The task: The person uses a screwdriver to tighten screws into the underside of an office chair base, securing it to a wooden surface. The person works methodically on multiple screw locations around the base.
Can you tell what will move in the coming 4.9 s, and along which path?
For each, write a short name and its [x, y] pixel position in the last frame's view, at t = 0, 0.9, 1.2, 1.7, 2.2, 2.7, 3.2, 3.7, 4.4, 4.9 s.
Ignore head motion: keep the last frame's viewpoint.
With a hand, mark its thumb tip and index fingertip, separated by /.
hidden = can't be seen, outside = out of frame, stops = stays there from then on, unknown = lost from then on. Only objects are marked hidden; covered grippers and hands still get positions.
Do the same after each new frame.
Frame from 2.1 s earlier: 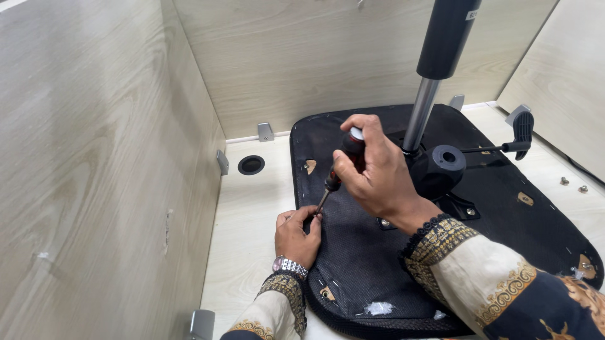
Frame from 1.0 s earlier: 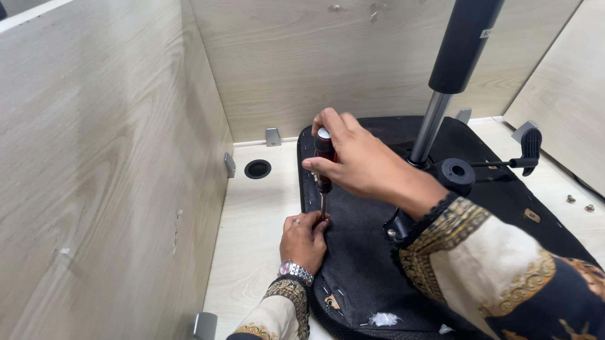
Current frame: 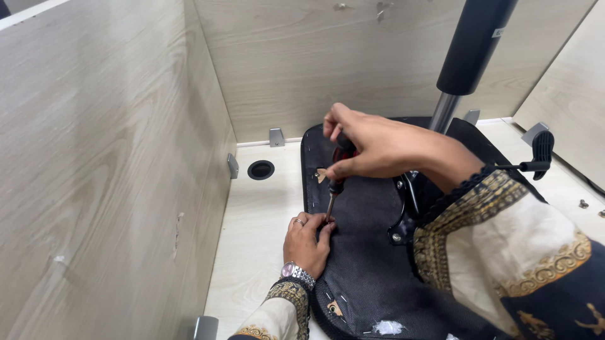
red and black screwdriver: [337, 175] [341, 176] [343, 178] [350, 178] [340, 182] [348, 181] [342, 184] [344, 183] [348, 183] [343, 180]
left hand: [329, 224]/[327, 220] [328, 227]/[328, 216] [327, 226]/[325, 218] [331, 228]/[330, 217] [324, 232]/[328, 204] [328, 226]/[323, 224] [331, 225]/[324, 223] [332, 224]/[323, 224] [328, 225]/[325, 225] [329, 227]/[318, 229]
right hand: [321, 173]/[330, 135] [335, 167]/[358, 146] [351, 175]/[338, 150] [356, 180]/[341, 146] [326, 164]/[348, 140] [332, 169]/[368, 164] [336, 180]/[363, 163] [342, 189]/[355, 159] [343, 178]/[360, 149] [346, 188]/[328, 161]

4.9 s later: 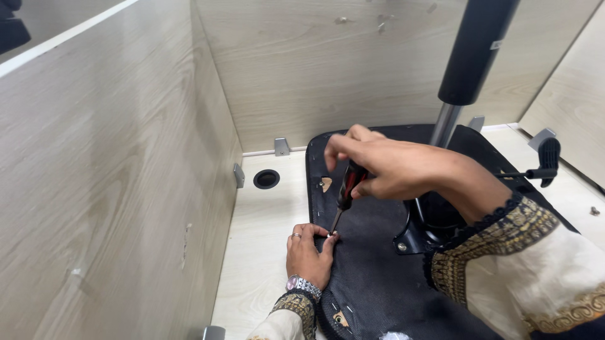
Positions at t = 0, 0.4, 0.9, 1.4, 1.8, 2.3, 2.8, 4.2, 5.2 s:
red and black screwdriver: [348, 191] [349, 194] [342, 193] [340, 195] [339, 195] [343, 197] [348, 203] [343, 200] [343, 199]
right hand: [351, 198]/[332, 171] [330, 170]/[360, 173] [327, 178]/[357, 171] [328, 189]/[360, 173] [342, 209]/[340, 178] [343, 222]/[335, 179] [326, 193]/[373, 199] [318, 181]/[355, 185] [335, 182]/[361, 177]

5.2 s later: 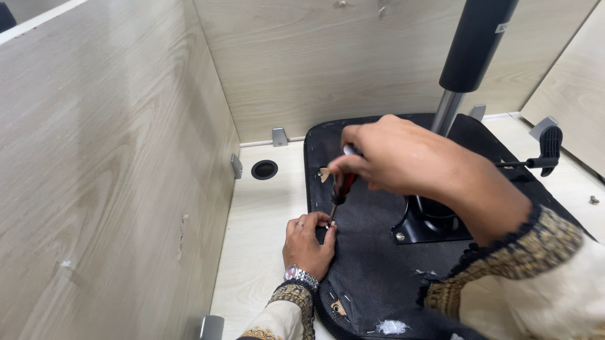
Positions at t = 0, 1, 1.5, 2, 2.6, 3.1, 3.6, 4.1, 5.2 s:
right hand: [333, 169]/[360, 165] [336, 172]/[370, 169] [326, 165]/[364, 166] [332, 165]/[368, 171] [318, 156]/[353, 159] [324, 172]/[357, 159] [362, 181]/[348, 168] [337, 182]/[339, 150] [346, 194]/[359, 178]

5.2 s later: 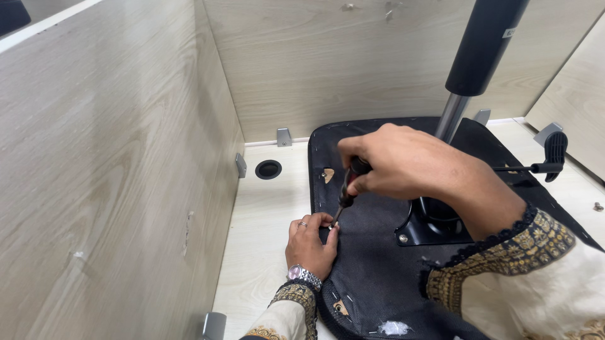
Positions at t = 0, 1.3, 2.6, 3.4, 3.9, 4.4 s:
left hand: [335, 229]/[329, 224] [335, 228]/[328, 223] [333, 223]/[330, 226] [337, 223]/[331, 222] [334, 226]/[335, 205] [334, 225]/[333, 216]
right hand: [352, 194]/[365, 179] [351, 169]/[339, 143] [333, 174]/[377, 171] [330, 178]/[377, 184] [336, 174]/[368, 176] [335, 199]/[356, 167]

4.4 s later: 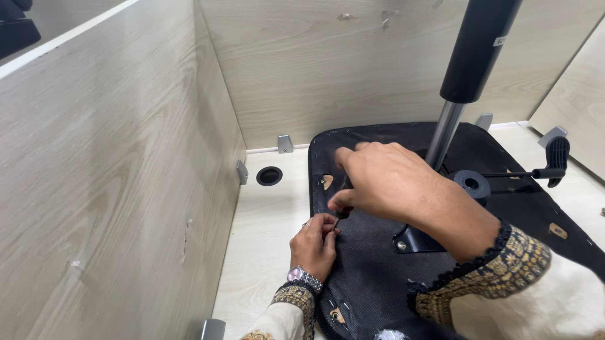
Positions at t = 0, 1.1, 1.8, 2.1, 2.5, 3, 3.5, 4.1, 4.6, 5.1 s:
red and black screwdriver: [344, 206] [333, 198] [341, 202] [338, 196] [335, 199] [331, 188] [326, 189] [332, 189] [349, 196] [339, 200]
right hand: [330, 206]/[352, 174] [336, 197]/[331, 193] [323, 181]/[363, 182] [350, 188]/[341, 173] [320, 173]/[352, 198] [312, 183]/[324, 164] [314, 201]/[324, 173] [320, 194]/[326, 171] [358, 205]/[340, 181] [321, 189]/[359, 186]

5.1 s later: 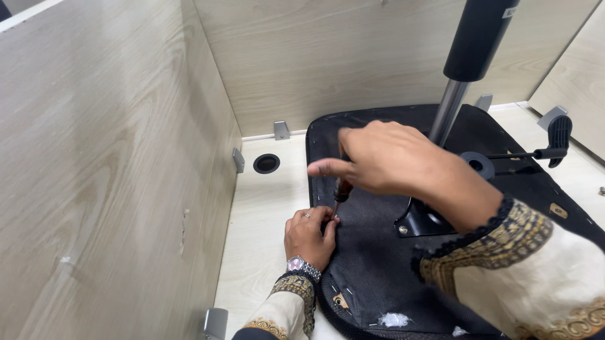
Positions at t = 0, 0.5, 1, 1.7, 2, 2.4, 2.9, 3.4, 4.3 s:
red and black screwdriver: [343, 186] [340, 190] [355, 185] [348, 183] [346, 180] [338, 182] [340, 180] stops
right hand: [324, 174]/[363, 171] [334, 184]/[335, 167] [353, 199]/[340, 161] [325, 171]/[375, 176] [355, 187]/[329, 161] [327, 183]/[338, 171] [349, 171]/[333, 163] [326, 155]/[361, 159] [340, 159]/[336, 152]

